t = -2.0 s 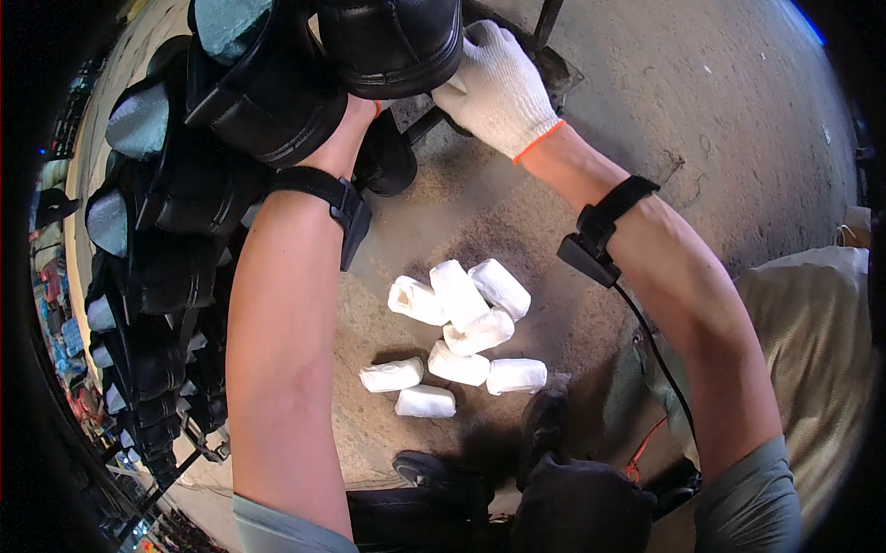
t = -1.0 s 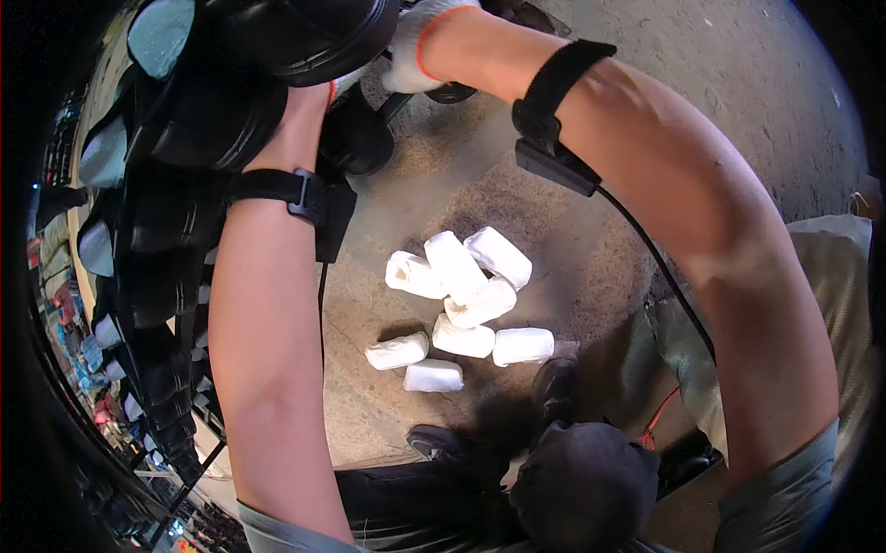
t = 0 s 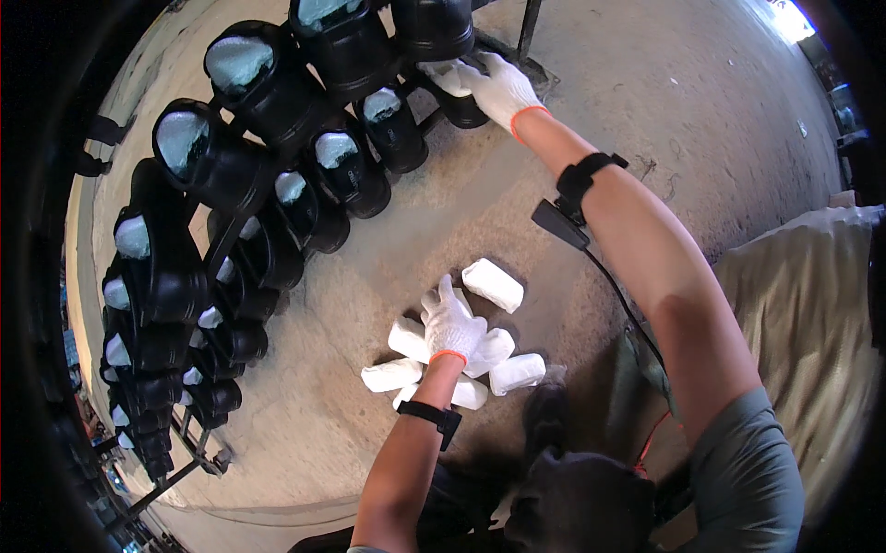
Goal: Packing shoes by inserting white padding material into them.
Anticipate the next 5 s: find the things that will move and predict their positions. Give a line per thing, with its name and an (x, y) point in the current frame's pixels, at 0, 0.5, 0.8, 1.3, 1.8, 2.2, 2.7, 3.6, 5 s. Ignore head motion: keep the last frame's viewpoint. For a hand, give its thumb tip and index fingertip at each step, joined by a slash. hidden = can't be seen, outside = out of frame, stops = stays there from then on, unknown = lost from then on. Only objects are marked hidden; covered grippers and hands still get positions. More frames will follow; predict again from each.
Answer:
white padding roll: (446, 76) (428, 79) (439, 80) stops
white padding roll: (458, 300) (426, 263) (412, 241) (442, 143) (442, 126) (441, 115) (441, 104) (376, 114) (376, 114)
white padding roll: (493, 285) (493, 285) (493, 285) (493, 285) (493, 285) (493, 285) (493, 285) (387, 228) hidden
left hand: (474, 324)/(442, 281) (427, 264)/(401, 228) (406, 219)/(413, 195) (390, 164)/(386, 156) (373, 103)/(360, 86) (367, 91)/(358, 75) (360, 111)/(366, 100) (393, 255)/(360, 198) (310, 139)/(308, 121)
right hand: (452, 71)/(473, 59) (432, 94)/(453, 64) (451, 276)/(411, 190) (423, 150)/(456, 90) (377, 111)/(381, 95) (383, 129)/(393, 121) (400, 151)/(392, 117) (396, 250)/(381, 170) (333, 196)/(332, 170)

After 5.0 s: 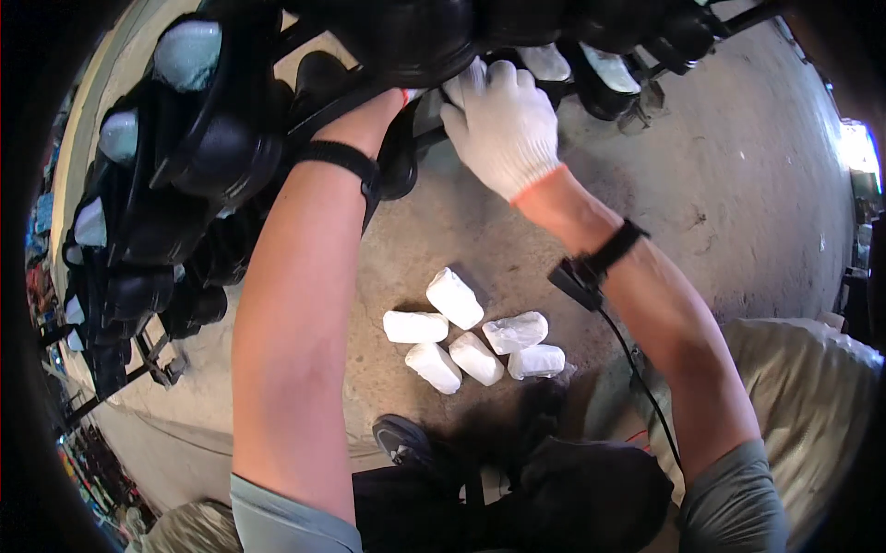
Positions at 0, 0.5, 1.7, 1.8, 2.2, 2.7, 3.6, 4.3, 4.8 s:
white padding roll: (454, 297) (449, 285) hidden hidden (394, 83) (413, 109) stops
white padding roll: (515, 332) (515, 332) (515, 332) (515, 332) (515, 332) (511, 326) (348, 163) (329, 151) (316, 143)
white padding roll: (415, 326) (415, 326) (415, 326) (415, 326) (415, 326) (404, 312) (389, 212) (410, 202) (382, 216)
left hand: (442, 38)/(443, 20) (393, 129)/(419, 87) (415, 75)/(419, 62) (411, 76)/(416, 63) (373, 83)/(378, 65) (400, 326)/(396, 302) (381, 235)/(365, 209) (401, 232)/(380, 197) (376, 211)/(377, 182)
right hand: (453, 107)/(462, 81) (457, 313)/(445, 259) (424, 116)/(424, 96) (419, 123)/(422, 97) (403, 136)/(402, 102) (523, 341)/(503, 312) (314, 135)/(346, 110) (318, 122)/(343, 107) (338, 135)/(342, 123)

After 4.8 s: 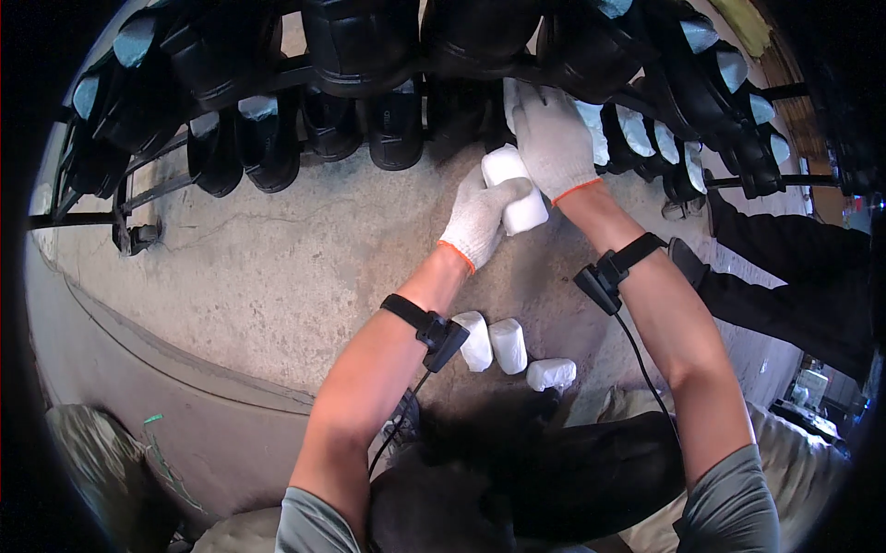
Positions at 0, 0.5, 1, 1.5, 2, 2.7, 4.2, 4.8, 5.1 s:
white padding roll: (514, 100) (529, 109) stops
white padding roll: (514, 189) (489, 197) (489, 204) (491, 105) (462, 89) stops
white padding roll: (508, 346) (508, 346) (508, 346) (508, 346) (508, 346) (508, 346) (508, 346) (496, 314) (458, 253)
white padding roll: (473, 340) (473, 340) (473, 340) (473, 340) (473, 340) (473, 340) (473, 340) (467, 326) (447, 341)
left hand: (526, 183)/(519, 161) (485, 163)/(492, 166) (449, 146)/(492, 148) (445, 125)/(476, 145) (436, 120)/(473, 130) (442, 118)/(468, 113) (459, 145)/(473, 154) (472, 322)/(459, 306) (460, 298)/(429, 228)
right hand: (522, 106)/(520, 99) (526, 198)/(516, 116) (500, 229)/(484, 143) (517, 100)/(526, 104) (469, 67)/(478, 55) (475, 81)/(480, 73) (511, 102)/(520, 80) (492, 333)/(500, 284) (441, 267)/(469, 199)

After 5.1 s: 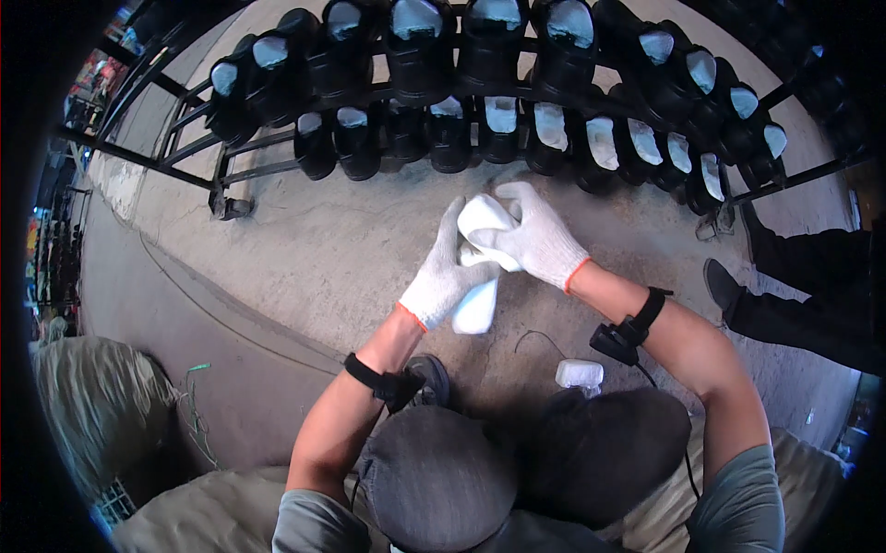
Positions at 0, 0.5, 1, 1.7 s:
white padding roll: (490, 229) (468, 203) (455, 122) (444, 127)
white padding roll: (476, 300) (432, 265) (445, 231) (460, 195)
left hand: (489, 264)/(471, 213) (468, 242)/(474, 180) (462, 194)/(445, 150) (464, 161)/(464, 159)
right hand: (475, 236)/(503, 194) (487, 207)/(469, 185) (468, 123)/(477, 123) (461, 132)/(466, 111)

